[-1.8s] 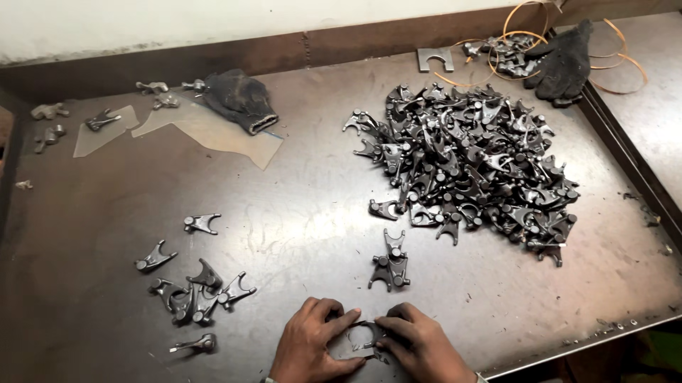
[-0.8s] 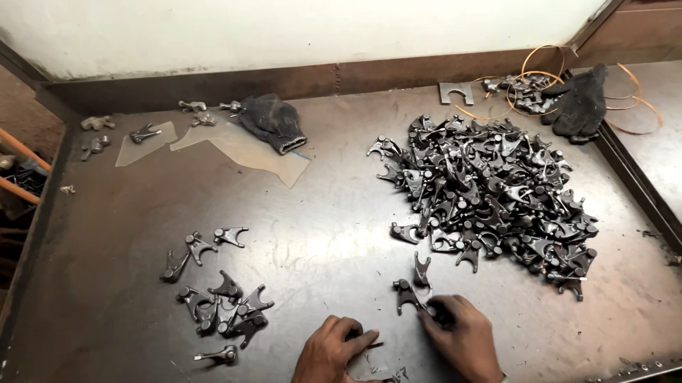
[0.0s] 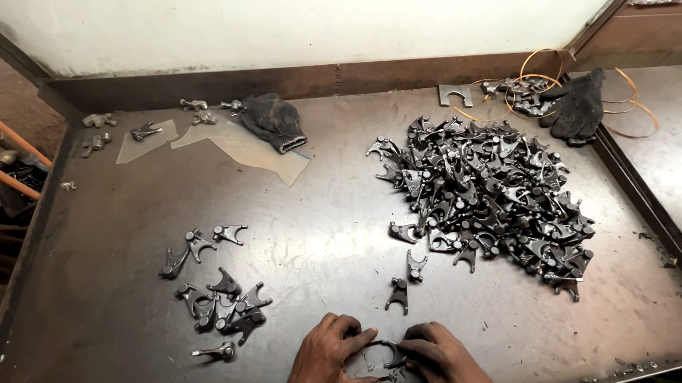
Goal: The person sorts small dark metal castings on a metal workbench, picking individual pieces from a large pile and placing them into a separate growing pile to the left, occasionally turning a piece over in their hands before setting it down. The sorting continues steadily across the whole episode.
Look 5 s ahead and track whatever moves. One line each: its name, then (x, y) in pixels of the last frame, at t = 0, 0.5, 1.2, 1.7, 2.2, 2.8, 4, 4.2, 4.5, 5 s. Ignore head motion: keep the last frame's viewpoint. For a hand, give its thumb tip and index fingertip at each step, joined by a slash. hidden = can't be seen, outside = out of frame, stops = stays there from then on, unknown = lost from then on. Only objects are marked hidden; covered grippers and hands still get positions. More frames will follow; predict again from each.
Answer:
dark metal fork casting: (392, 354) (238, 318) hidden hidden hidden hidden hidden hidden hidden hidden
dark metal fork casting: (397, 295) (397, 295) (401, 346) (372, 346) (330, 314) (233, 302) stops
dark metal fork casting: (416, 266) (416, 266) (416, 266) (416, 266) (416, 266) (382, 322) (226, 340) stops
dark metal fork casting: (403, 232) (403, 232) (403, 232) (403, 232) (403, 232) (403, 232) (370, 262) (376, 304) (376, 335) (352, 346)
left hand: (379, 380)/(372, 335) (365, 371)/(359, 333) (344, 361)/(344, 332) (347, 350)/(344, 325) (326, 345)/(339, 329) (334, 353)/(334, 328) (324, 342)/(329, 329) (322, 345)/(326, 329) (327, 343)/(326, 326) (321, 358)/(322, 332)
right hand: (409, 364)/(402, 344) (392, 342)/(383, 323) (397, 357)/(390, 331) (374, 354)/(370, 332) (335, 336)/(330, 306) (382, 336)/(383, 315) (344, 269)/(353, 265) (360, 318)/(360, 305) (370, 347)/(370, 323) (352, 358)/(350, 334)

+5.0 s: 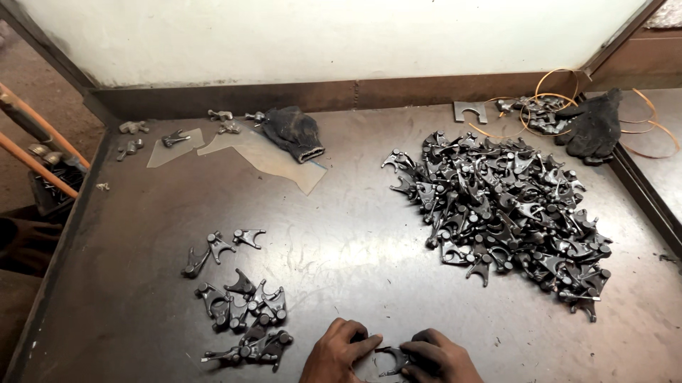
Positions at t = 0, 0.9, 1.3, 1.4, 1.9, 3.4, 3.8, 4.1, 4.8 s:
dark metal fork casting: (396, 360) (315, 267) stops
handful of fork castings: (405, 176) (391, 149) (402, 204) (407, 227) (453, 281) stops
dark metal fork casting: hidden hidden hidden hidden (465, 298) (389, 333) (325, 314) (302, 324) (302, 324)
dark metal fork casting: hidden hidden hidden hidden hidden hidden hidden (432, 295) (403, 331)
right hand: (410, 370)/(406, 344) (362, 146)/(379, 127) (377, 203)/(380, 192) (383, 233)/(382, 221) (468, 291)/(466, 276) (405, 333)/(398, 312) (407, 291)/(413, 282) (428, 298)/(434, 294) (411, 337)/(408, 316)

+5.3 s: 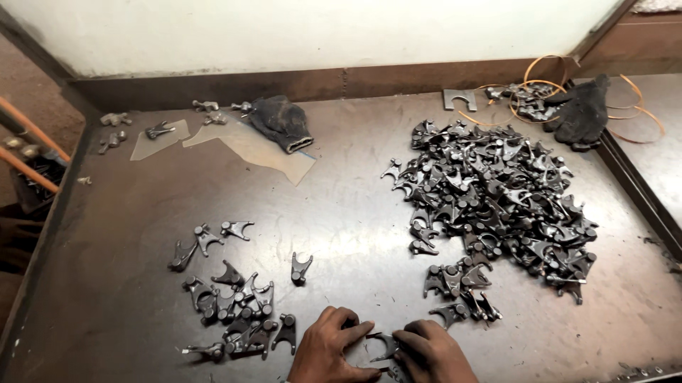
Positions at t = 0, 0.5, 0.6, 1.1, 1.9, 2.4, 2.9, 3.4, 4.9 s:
dark metal fork casting: (450, 314) (446, 317) (443, 324) (387, 346) hidden hidden hidden hidden hidden
dark metal fork casting: (472, 305) (472, 305) (472, 305) (472, 305) (470, 334) (414, 352) (403, 350) (266, 313) (266, 313)
dark metal fork casting: hidden hidden hidden (432, 284) (432, 284) (432, 284) (432, 284) hidden (397, 365)
left hand: (374, 375)/(369, 328) (375, 376)/(370, 329) (375, 376)/(371, 328) (376, 375)/(370, 328) (381, 372)/(371, 328) (376, 382)/(370, 334) (371, 371)/(366, 335) (366, 369)/(370, 345) outside/(372, 348)
right hand: (401, 357)/(400, 336) (460, 330)/(461, 306) (451, 332)/(454, 310) (399, 359)/(397, 332) (461, 342)/(468, 326) (414, 365)/(416, 340) (403, 353)/(400, 327) (381, 323)/(387, 296) (405, 375)/(400, 360)

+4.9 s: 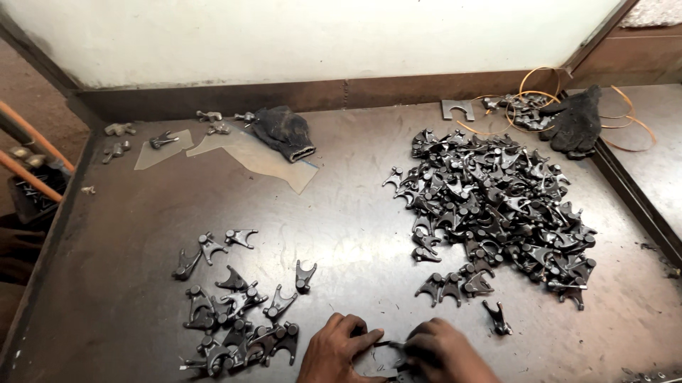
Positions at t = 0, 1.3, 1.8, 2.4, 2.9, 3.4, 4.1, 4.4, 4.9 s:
dark metal fork casting: (430, 288) (391, 347) hidden hidden hidden hidden hidden hidden hidden
dark metal fork casting: (497, 317) (497, 317) (497, 305) (424, 347) (409, 354) (400, 335) hidden hidden hidden
dark metal fork casting: (453, 288) (453, 288) (453, 288) (453, 288) (453, 288) (453, 288) (444, 348) (416, 357) (398, 359)
left hand: (383, 379)/(379, 335) (383, 377)/(377, 330) (387, 369)/(377, 326) outside/(387, 337) (392, 382)/(386, 335) (390, 378)/(382, 335) (399, 376)/(386, 335) outside/(387, 337) (397, 382)/(388, 338)
right hand: (412, 361)/(406, 347) (405, 356)/(401, 336) (465, 307)/(473, 283) (429, 364)/(431, 334) (421, 364)/(421, 341) (422, 338)/(416, 311) (450, 351)/(446, 329) (422, 363)/(421, 342) (414, 364)/(412, 343)

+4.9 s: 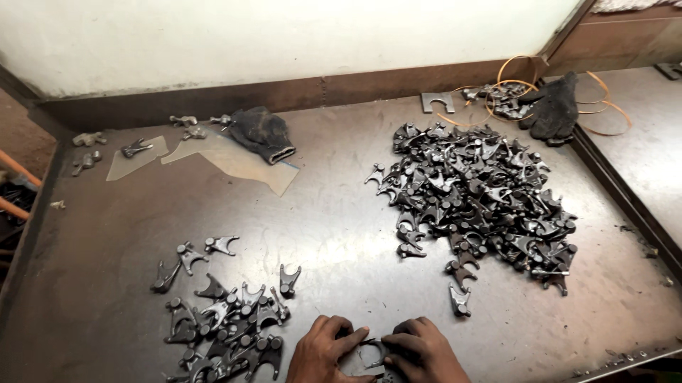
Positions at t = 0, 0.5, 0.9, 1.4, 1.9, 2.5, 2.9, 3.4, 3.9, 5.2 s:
dark metal fork casting: (459, 300) (450, 306) (425, 327) (383, 357) hidden hidden hidden hidden hidden hidden
dark metal fork casting: (460, 272) (460, 272) (460, 272) (460, 272) (465, 272) (438, 331) (416, 348) (398, 357) hidden hidden
dark metal fork casting: hidden hidden (414, 254) (414, 254) (414, 254) (414, 254) (414, 254) (414, 254) hidden (391, 360)
left hand: (374, 377)/(365, 333) (379, 375)/(368, 332) outside/(370, 336) (376, 381)/(367, 336) (378, 364)/(369, 333) (381, 373)/(370, 335) (381, 382)/(373, 340) (378, 382)/(369, 341) (355, 365)/(364, 349) (381, 379)/(371, 341)
right hand: (392, 357)/(389, 336) (456, 325)/(462, 306) (423, 339)/(425, 316) (399, 369)/(390, 340) (455, 283)/(468, 272) (446, 336)/(447, 316) (424, 357)/(419, 330) (410, 367)/(401, 338) (345, 291)/(356, 260) (404, 372)/(400, 359)

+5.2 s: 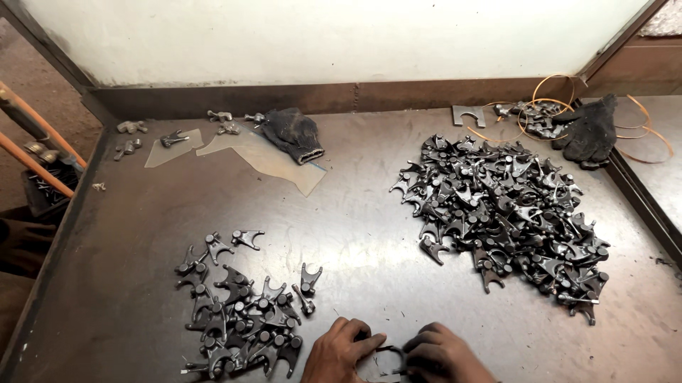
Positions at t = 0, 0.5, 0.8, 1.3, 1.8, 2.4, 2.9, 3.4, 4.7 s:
dark metal fork casting: (433, 250) (430, 237) (432, 320) (441, 352) (401, 364) hidden hidden hidden hidden
handful of fork castings: hidden hidden hidden hidden (420, 187) (420, 187) (426, 160) (440, 237) (464, 314)
left hand: (388, 375)/(381, 338) (378, 342)/(384, 332) (381, 340)/(387, 330) (386, 356)/(386, 343) (386, 368)/(386, 344) (387, 334)/(395, 319) unknown
right hand: (412, 371)/(409, 358) (416, 250)/(417, 235) (422, 321)/(426, 304) (443, 362)/(450, 332) (409, 373)/(410, 349) (365, 291)/(368, 264) (391, 141)/(418, 139) (409, 260)/(416, 238) outside/(465, 381)

